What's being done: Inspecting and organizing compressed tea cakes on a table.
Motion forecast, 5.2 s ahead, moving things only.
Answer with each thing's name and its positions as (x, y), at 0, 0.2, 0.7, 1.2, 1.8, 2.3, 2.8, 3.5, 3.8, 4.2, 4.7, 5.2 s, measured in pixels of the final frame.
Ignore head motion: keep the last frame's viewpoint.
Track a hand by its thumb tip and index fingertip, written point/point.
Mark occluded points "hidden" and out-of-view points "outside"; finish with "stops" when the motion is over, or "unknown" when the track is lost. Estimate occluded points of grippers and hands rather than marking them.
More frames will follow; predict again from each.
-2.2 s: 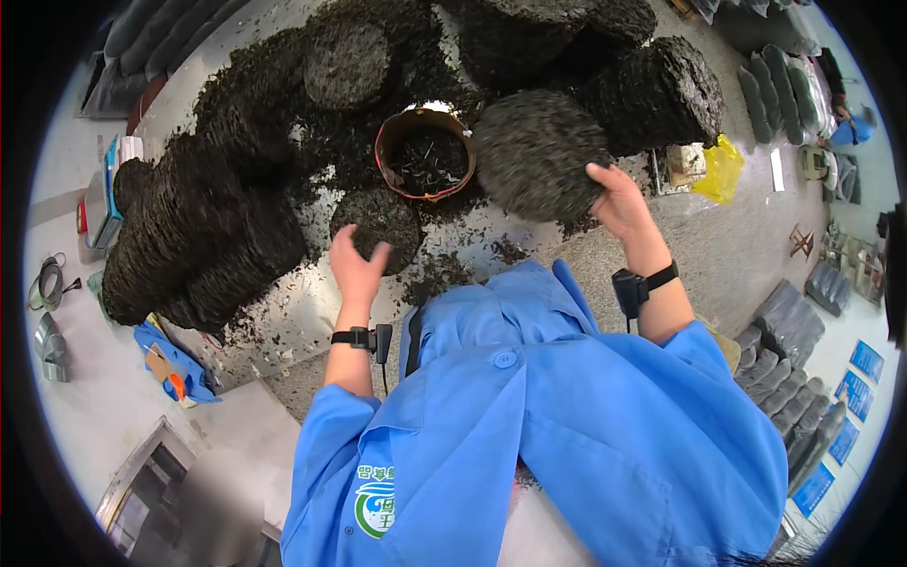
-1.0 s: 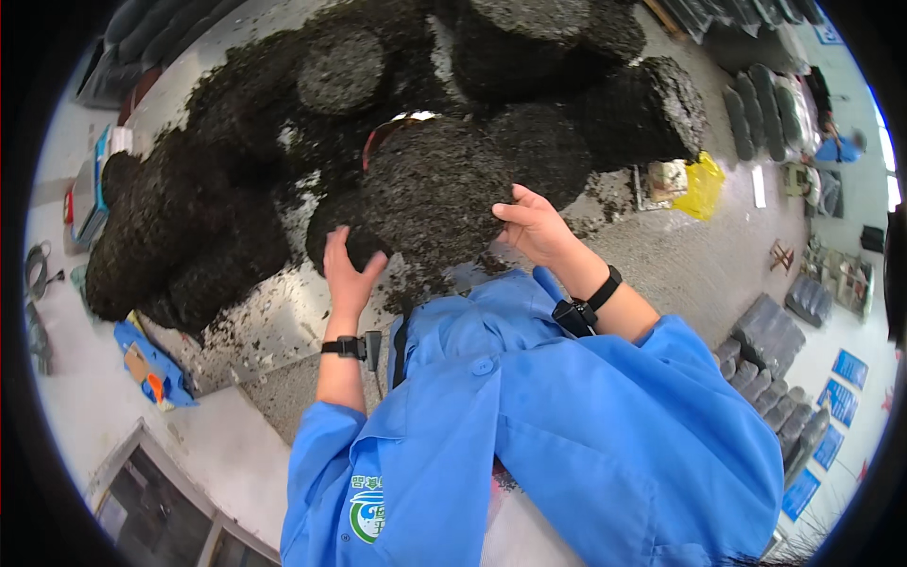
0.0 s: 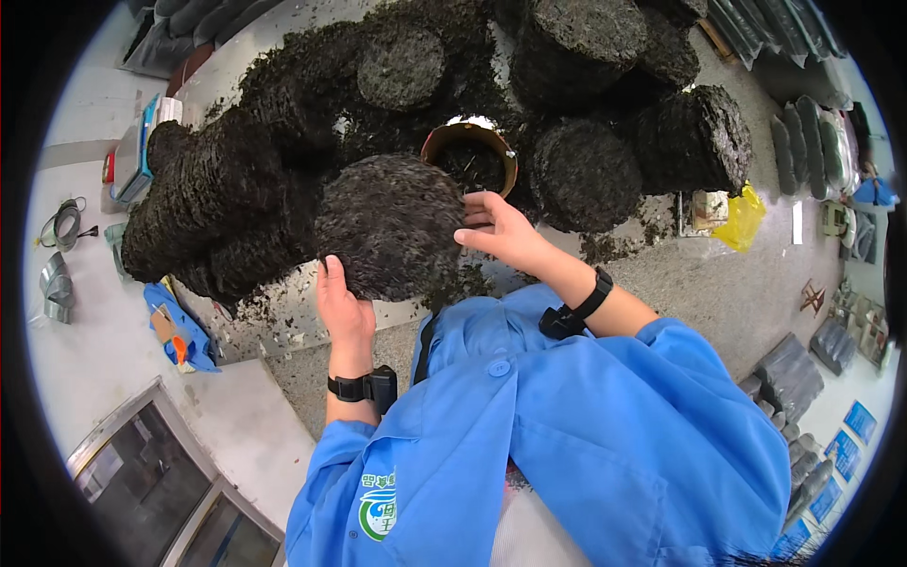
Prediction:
round dark tea cake: (390, 227) (431, 207) (493, 161) (512, 152) (503, 114) (487, 110) (496, 120) (515, 127) (503, 127) (521, 126) (477, 144) (466, 159)
left hand: (326, 260)/(334, 241) (359, 227)/(379, 214) (459, 192)/(460, 179) (494, 223)/(505, 212) (463, 172)/(461, 165) (464, 165)/(460, 159) (475, 174)/(473, 166) (481, 174)/(479, 169) (483, 175)/(480, 171) (448, 164)/(445, 156) (480, 153)/(477, 136) (507, 167)/(504, 161)
right hand: (457, 232)/(465, 202) (488, 217)/(473, 188) (551, 229)/(560, 182) (536, 198)/(527, 200) (519, 157)/(510, 148) (503, 146)/(495, 137) (518, 161)/(506, 145) (532, 170)/(525, 153) (521, 172)/(513, 156) (538, 165)/(530, 146) (514, 177)/(512, 154) (503, 196)/(505, 165)

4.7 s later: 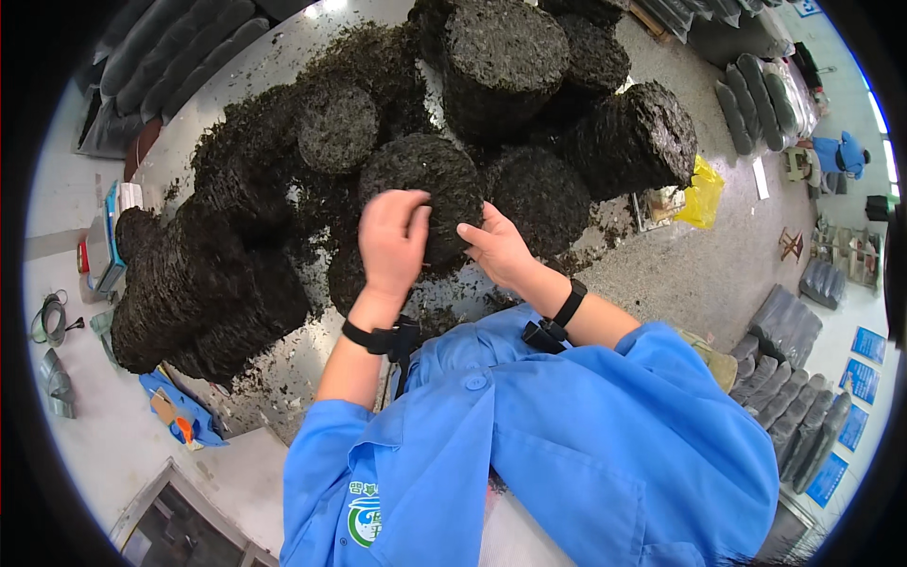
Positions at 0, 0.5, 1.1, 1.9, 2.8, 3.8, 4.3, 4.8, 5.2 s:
round dark tea cake: (422, 196) (414, 214) (467, 208) (547, 205) (547, 205) (547, 205) (547, 205) hidden hidden
round dark tea cake: (347, 281) (347, 281) (347, 281) (368, 281) (378, 315) (410, 249) (398, 249) (528, 217) (541, 204)
round dark tea cake: hidden hidden hidden hidden hidden (390, 323) (390, 323) (385, 296) (387, 294)
left hand: (424, 211)/(418, 195) (452, 218)/(448, 213) (377, 224)/(389, 224) (361, 287)/(328, 282) (360, 344)/(345, 333) (314, 263)/(325, 258) (357, 263)/(356, 252) (370, 286)/(340, 280) (358, 298)/(343, 297)
right hand: (461, 226)/(456, 201) (454, 246)/(451, 214) (507, 245)/(506, 216) (597, 215)/(612, 200) (407, 301)/(416, 285) (457, 248)/(444, 238) (470, 284)/(435, 272) (568, 228)/(562, 216) (521, 281)/(519, 252)

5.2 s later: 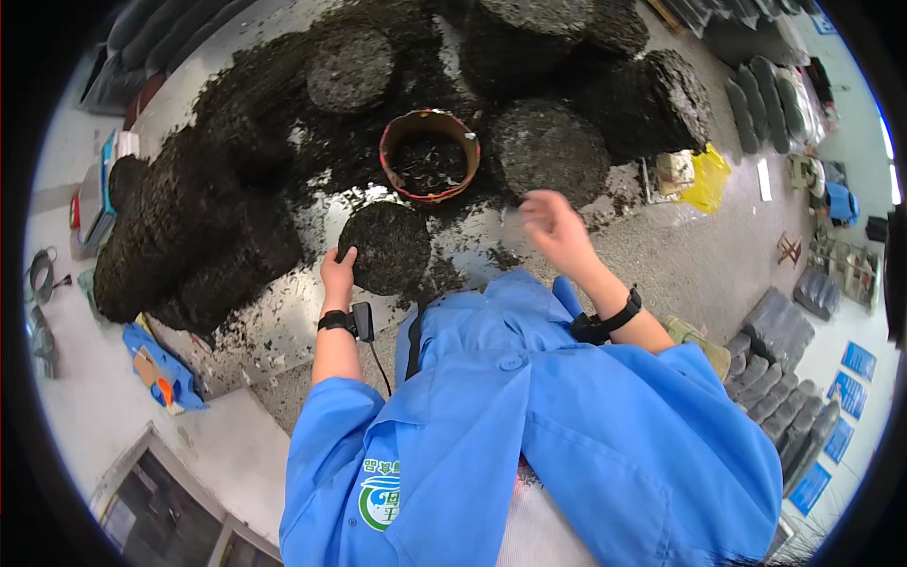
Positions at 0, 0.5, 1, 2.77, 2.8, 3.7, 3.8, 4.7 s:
round dark tea cake: (384, 247) (385, 241) (459, 159) hidden hidden hidden hidden hidden
tall stack of tea cakes: (186, 191) (186, 191) (186, 191) (183, 200) (182, 200) (207, 175) (238, 207) (370, 293)
round dark tea cake: hidden hidden hidden hidden hidden (127, 228) (159, 249) (366, 288)
left hand: (354, 248)/(337, 248) (318, 267)/(323, 257) (384, 152)/(393, 154) (155, 258)/(137, 266) (152, 254)/(132, 263) (146, 281)/(120, 249) (194, 330)/(153, 281) (353, 321)/(301, 311)
right hand: (532, 229)/(531, 199) (429, 237)/(420, 221) (507, 176)/(503, 153) (195, 212)/(223, 140) (193, 213)/(223, 137) (298, 149)/(285, 136) (356, 167)/(329, 161) (433, 194)/(430, 187)

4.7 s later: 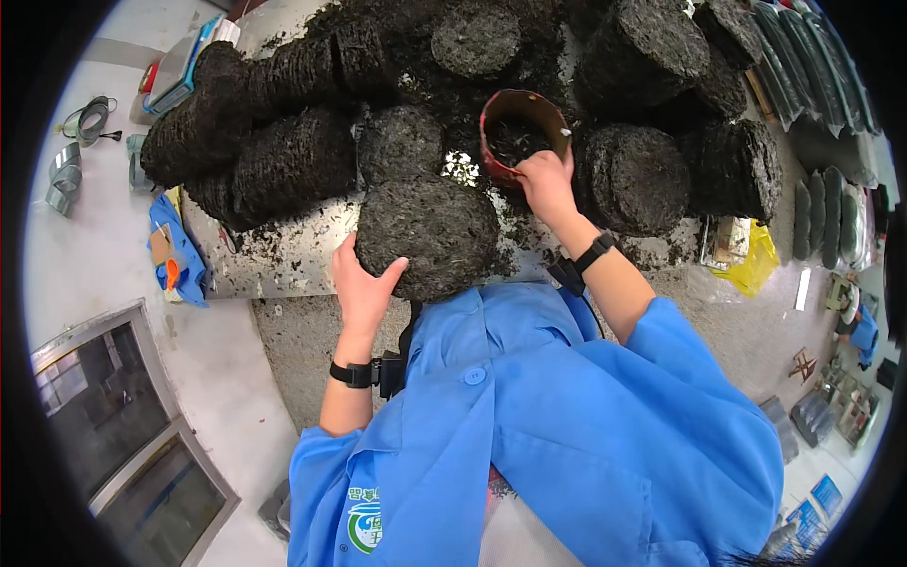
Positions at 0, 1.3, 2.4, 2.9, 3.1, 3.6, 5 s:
tall stack of tea cakes: (427, 244) (484, 224) stops
red cardboard tub: (523, 136) hidden (536, 71) stops
round dark tea cake: (427, 235) (482, 102) (540, 71) (524, 62) (502, 83) (563, 135) (646, 167)
round dark tea cake: hidden (439, 231) (439, 231) (439, 231) (439, 231) (439, 231) (494, 182)
left hand: (402, 262)/(353, 234) (491, 163)/(496, 156) (516, 134)/(525, 126) (481, 86)/(495, 96) (447, 97)/(455, 89) (423, 203)/(399, 151) (418, 182)/(418, 169)
right hand: (519, 175)/(519, 168) (528, 131)/(518, 126) (553, 112)/(551, 111) (555, 121)/(554, 83) (554, 157)/(543, 107) (606, 177)/(598, 167) (543, 185)/(537, 158)

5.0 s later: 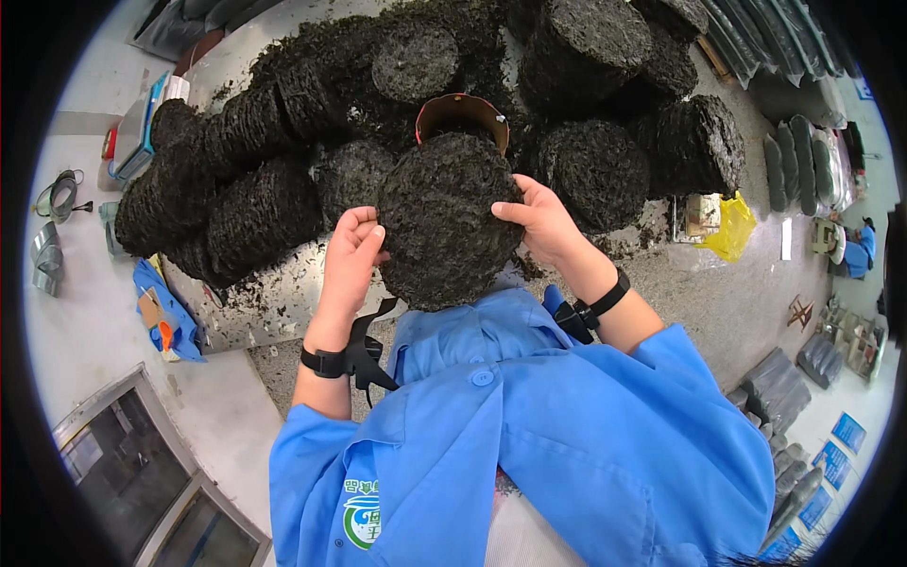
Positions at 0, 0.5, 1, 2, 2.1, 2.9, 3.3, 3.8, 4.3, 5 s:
round dark tea cake: (449, 210) (459, 172) (468, 159) (593, 168) (600, 167) (607, 175) (607, 175) (607, 175) hidden hidden
round dark tea cake: hidden (436, 254) (436, 254) (436, 254) (436, 254) (434, 234) (434, 212) (451, 219) (574, 189) (615, 173)
round dark tea cake: hidden hidden hidden hidden hidden hidden (446, 255) (446, 255) (446, 255) (451, 219)
left hand: (376, 225)/(375, 211) (259, 191)/(248, 187) (191, 178)/(228, 177) (390, 222)/(367, 206) (400, 248)/(369, 224) (395, 250)/(366, 223) (344, 234)/(359, 232) (390, 228)/(387, 210) (405, 227)/(374, 208) (378, 234)/(379, 225)
right hand: (495, 207)/(487, 179) (505, 179)/(505, 150) (518, 171)/(515, 145) (634, 187)/(633, 172) (643, 191)/(644, 172) (477, 248)/(488, 203) (478, 225)/(475, 194) (508, 222)/(514, 180) (613, 214)/(612, 190) (496, 229)/(499, 210)

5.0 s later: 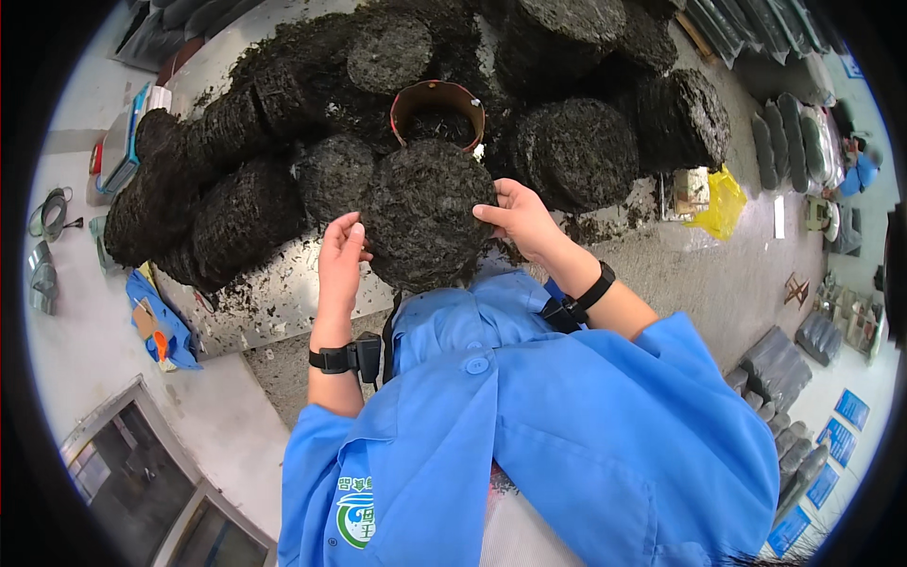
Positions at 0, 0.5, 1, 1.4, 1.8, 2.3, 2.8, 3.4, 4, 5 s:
round dark tea cake: (428, 204) (420, 211) (500, 163) (495, 165) (492, 162) (541, 163) (490, 176) (582, 145) (582, 145) hidden
round dark tea cake: hidden hidden (390, 225) (390, 225) (390, 225) (390, 225) (390, 225) (390, 225) (413, 224) (574, 148)
left hand: (358, 225)/(359, 217) (371, 222)/(359, 209) (460, 216)/(433, 180) (460, 209)/(460, 197) (459, 199)/(458, 197) (459, 118)/(455, 117) (508, 169)/(511, 163) (362, 178)/(348, 171) (372, 214)/(353, 201) (363, 225)/(343, 216)
right hand: (475, 212)/(478, 194) (488, 230)/(479, 200) (551, 193)/(542, 164) (525, 196)/(506, 178) (523, 188)/(504, 171) (561, 197)/(556, 178) (504, 216)/(503, 188) (631, 187)/(650, 170) (462, 230)/(472, 184) (638, 172)/(646, 146)

